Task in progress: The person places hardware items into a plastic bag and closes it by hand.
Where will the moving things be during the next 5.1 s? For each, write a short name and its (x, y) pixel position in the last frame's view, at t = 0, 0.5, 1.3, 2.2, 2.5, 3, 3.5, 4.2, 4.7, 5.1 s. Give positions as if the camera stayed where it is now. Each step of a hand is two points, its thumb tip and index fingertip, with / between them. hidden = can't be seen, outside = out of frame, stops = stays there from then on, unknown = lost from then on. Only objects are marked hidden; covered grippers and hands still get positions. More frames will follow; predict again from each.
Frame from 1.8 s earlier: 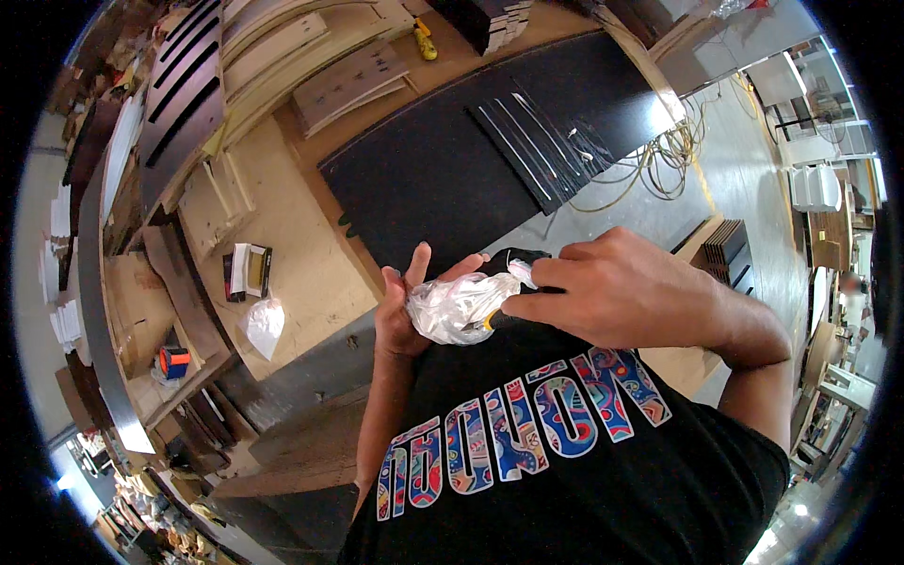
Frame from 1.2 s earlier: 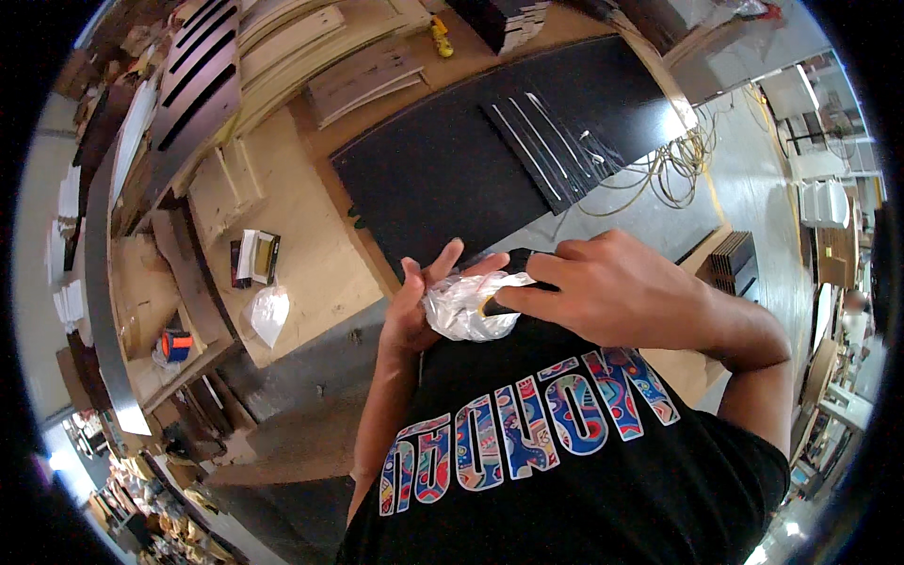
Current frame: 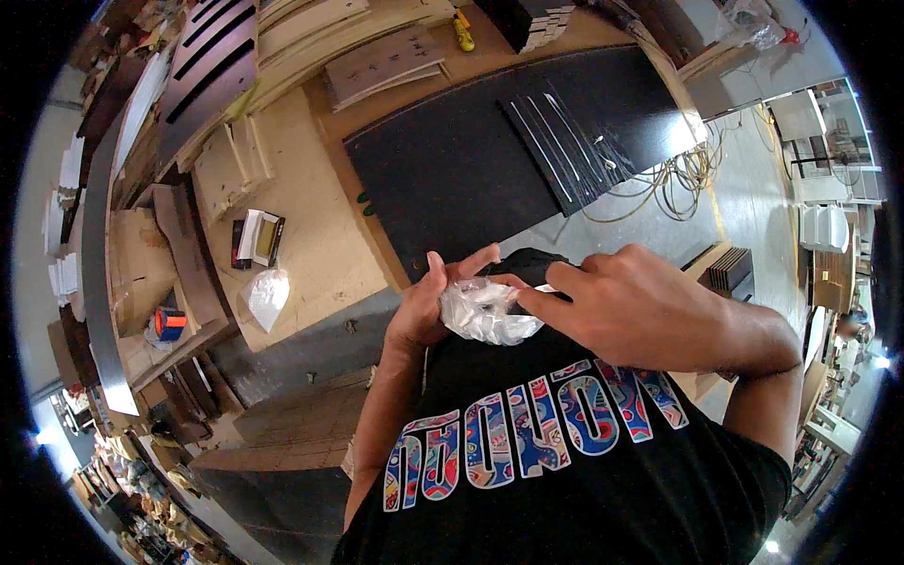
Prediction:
yellow and black utility knife: (528, 307) (523, 304) hidden (542, 316) (525, 315) (376, 177) (303, 203) stops
knotted white plastic bag: (489, 311) (487, 307) (489, 311) (495, 305) (496, 305) (461, 318) (426, 344) (390, 306) (378, 322) (384, 322)
clear plastic bag: (483, 312) (483, 309) (485, 312) (482, 307) (487, 307) (455, 325) (424, 353) (402, 292) (386, 311) (389, 318)
left hand: (425, 253)/(498, 248) (428, 250)/(500, 246) (432, 251)/(501, 250) (409, 258)/(477, 236) (414, 255)/(479, 233) (374, 307)/(407, 268) (357, 380)/(363, 331) (331, 307)/(356, 249) (328, 331)/(344, 272) (346, 333)/(352, 275)
right hand: (586, 328)/(552, 287) (579, 320)/(564, 292) (580, 327)/(577, 302) (611, 315)/(587, 293) (596, 315)/(574, 291) (402, 179)/(394, 162) (391, 242)/(359, 230) (402, 291)/(371, 289) (395, 303)/(373, 293) (390, 285)/(371, 288)

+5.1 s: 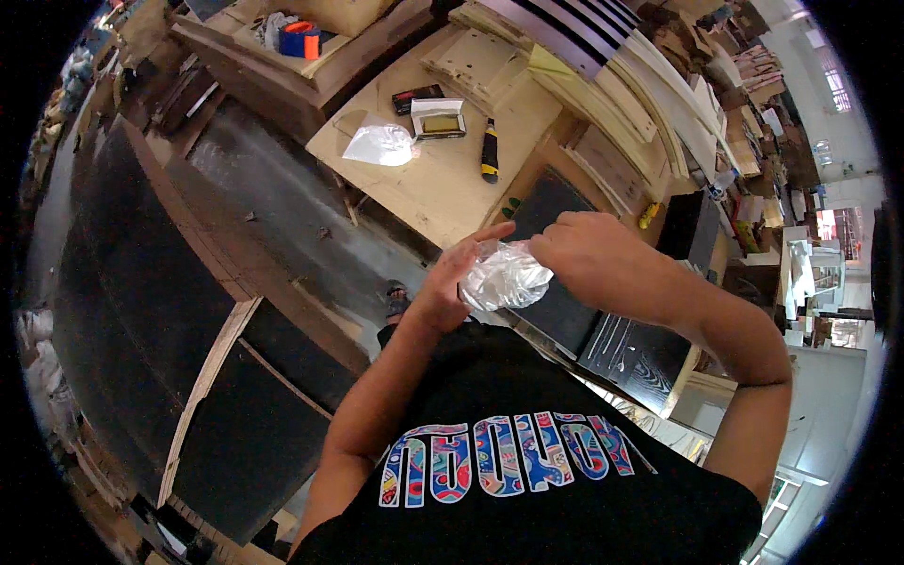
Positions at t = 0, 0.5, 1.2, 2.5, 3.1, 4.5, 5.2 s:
knotted white plastic bag: (507, 277) (507, 280) (561, 269) (553, 289) (563, 289) (577, 294) (581, 283)
clear plastic bag: (501, 278) (498, 281) (551, 266) (551, 287) (560, 285) (573, 291) (579, 278)
left hand: (479, 248)/(509, 228) (477, 268)/(507, 234) (516, 221)/(556, 229) (522, 240)/(562, 256) (537, 248)/(569, 255) (539, 241)/(582, 256) (565, 313)/(573, 251)
right hand: (563, 270)/(548, 256) (565, 281)/(582, 277) (630, 276)/(623, 260) (597, 318)/(605, 281) (609, 298)/(598, 280) (609, 311)/(624, 276) (627, 307)/(626, 280)

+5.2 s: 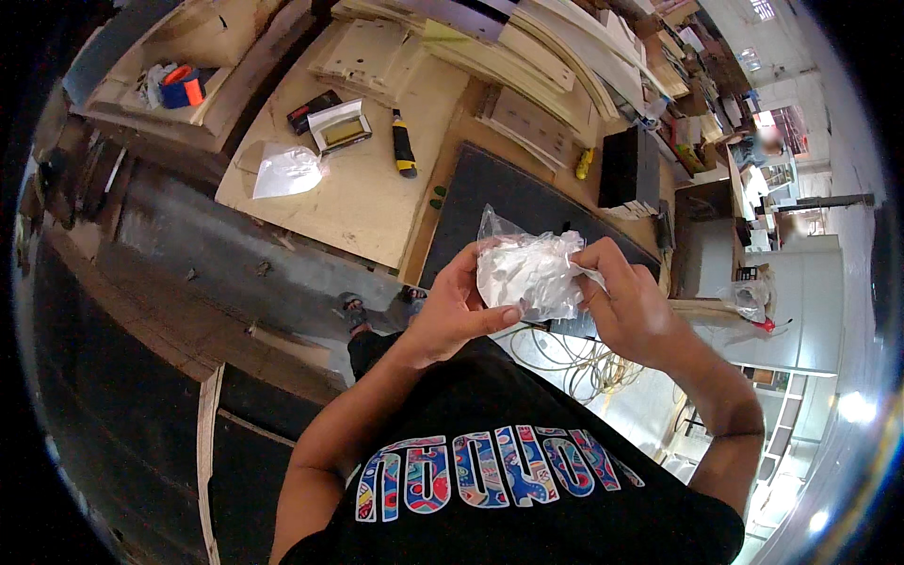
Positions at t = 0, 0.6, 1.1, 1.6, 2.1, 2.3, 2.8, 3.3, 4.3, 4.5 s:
knotted white plastic bag: (530, 275) (537, 288) (507, 264) (437, 278) (423, 283) (421, 282) (413, 283) (415, 282) (426, 284) (428, 284)
clear plastic bag: (527, 271) (533, 288) (499, 257) (430, 274) (421, 279) (419, 279) (409, 280) (413, 278) (423, 277) (425, 277)
left hand: (521, 315)/(514, 241) (530, 334)/(526, 219) (461, 311)/(421, 272) (454, 291)/(491, 287) (451, 292)/(444, 275) (452, 292)/(440, 276) (438, 288)/(429, 272) (449, 292)/(439, 274) stops
right hand: (586, 288)/(578, 261) (572, 293)/(557, 277) (558, 276)/(554, 265) (472, 294)/(471, 285) (461, 317)/(465, 281) (472, 309)/(470, 285) (464, 299)/(463, 293) (464, 307)/(463, 299) (466, 312)/(471, 307) (469, 313)/(474, 309)

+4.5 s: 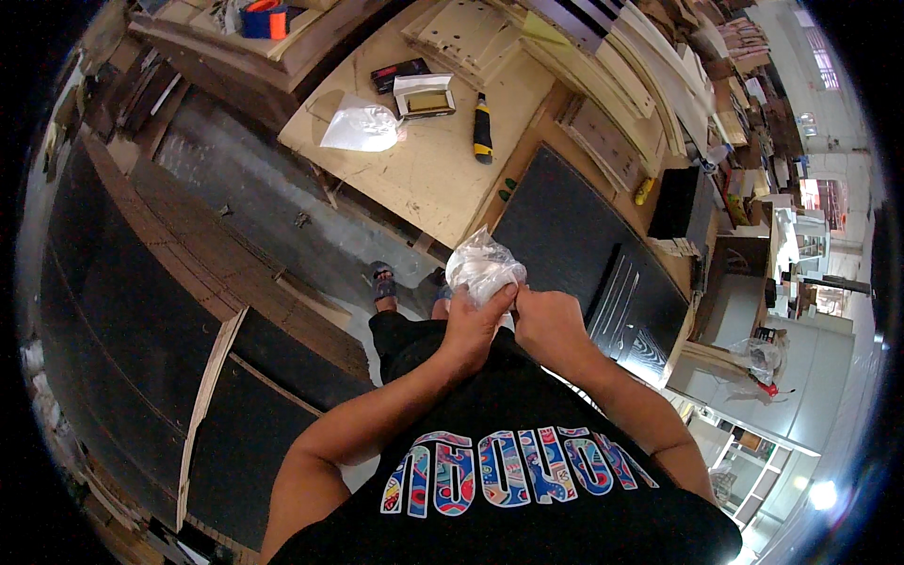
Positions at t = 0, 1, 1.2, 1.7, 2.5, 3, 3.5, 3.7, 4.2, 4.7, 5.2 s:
knotted white plastic bag: (486, 271) (488, 250) (472, 207) (461, 195) (464, 197) (476, 214) (470, 213) (473, 214) (469, 220) (479, 219) (480, 221)
clear plastic bag: (484, 264) (487, 245) (470, 205) (459, 194) (463, 194) (466, 204) (464, 208) (469, 210) (468, 224) (478, 223) (478, 224)
left hand: (509, 287)/(499, 270) (451, 258)/(488, 248) (425, 201)/(438, 212) (446, 211)/(432, 203) (470, 219)/(467, 214) (464, 218)/(461, 216) (467, 216)/(461, 212) (465, 217)/(459, 213) (457, 207)/(452, 200) stops
right hand: (520, 309)/(525, 307) (521, 277)/(523, 269) (496, 233)/(495, 228) (480, 221)/(479, 214) (479, 225)/(484, 212) (486, 226)/(479, 231) (479, 221)/(472, 217) (479, 223)/(480, 209) (494, 236)/(490, 218) (498, 225)/(496, 215) (501, 233)/(490, 221)

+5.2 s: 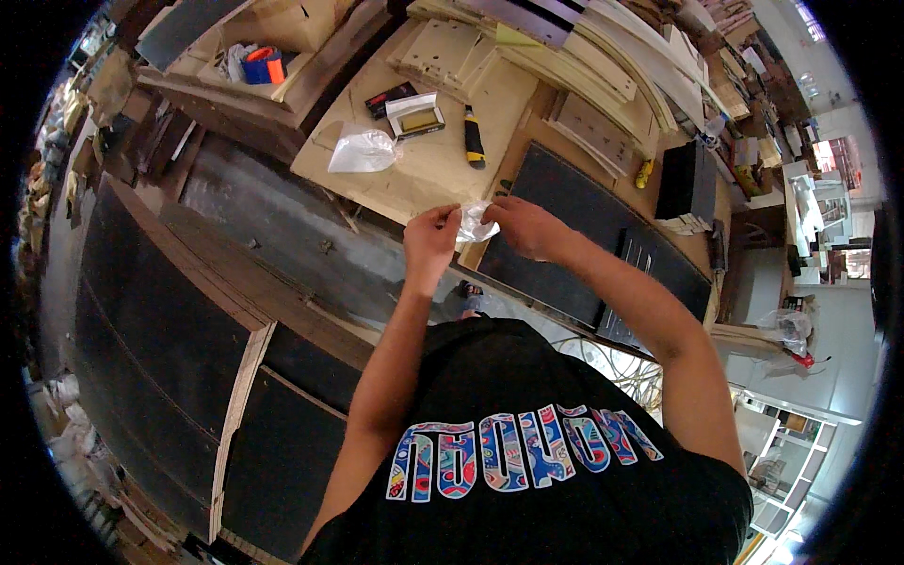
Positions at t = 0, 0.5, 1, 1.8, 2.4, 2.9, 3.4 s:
knotted white plastic bag: (479, 222) (482, 217) (487, 215) (477, 215) (474, 226) (481, 216) (442, 165)
clear plastic bag: (475, 223) (480, 218) (485, 217) (473, 218) (470, 230) (470, 226) (469, 196)
left hand: (459, 212)/(456, 208) (460, 210)/(459, 207) (472, 207)/(468, 201) (473, 245)/(451, 195) (487, 235)/(474, 204) (477, 224)/(476, 207) (450, 171)/(453, 168)
right hand: (500, 231)/(489, 221) (502, 225)/(491, 209) (510, 224)/(497, 212) (492, 212)/(486, 204) (482, 232)/(479, 212) (479, 226)/(481, 203) (488, 173)/(493, 153)

